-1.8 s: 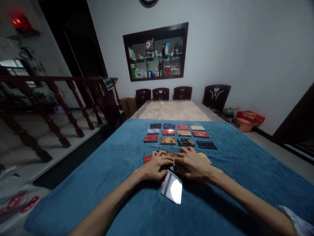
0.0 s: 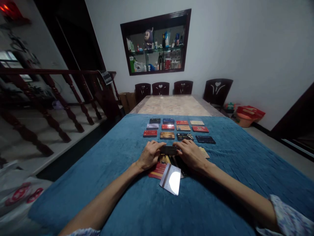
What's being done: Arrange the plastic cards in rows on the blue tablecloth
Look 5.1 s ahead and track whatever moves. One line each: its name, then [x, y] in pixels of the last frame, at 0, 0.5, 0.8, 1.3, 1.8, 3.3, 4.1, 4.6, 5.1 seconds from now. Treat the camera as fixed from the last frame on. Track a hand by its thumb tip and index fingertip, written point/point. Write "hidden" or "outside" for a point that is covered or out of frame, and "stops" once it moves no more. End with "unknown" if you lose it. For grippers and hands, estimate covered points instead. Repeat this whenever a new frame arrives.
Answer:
black plastic card: [168, 150] [169, 149] [168, 148] [168, 146] [166, 144] [152, 126] [153, 121] stops
left hand: [158, 151]/[166, 145] [158, 153]/[165, 144] [159, 152]/[165, 143] [161, 152]/[165, 141] [159, 149]/[162, 138] [147, 129]/[149, 125] [147, 129]/[150, 128] [148, 130]/[151, 128] [147, 129]/[153, 124]
right hand: [177, 149]/[173, 147] [177, 151]/[170, 144] [176, 151]/[171, 143] [176, 150]/[171, 141] [173, 148]/[169, 138] [157, 128]/[156, 125] stops

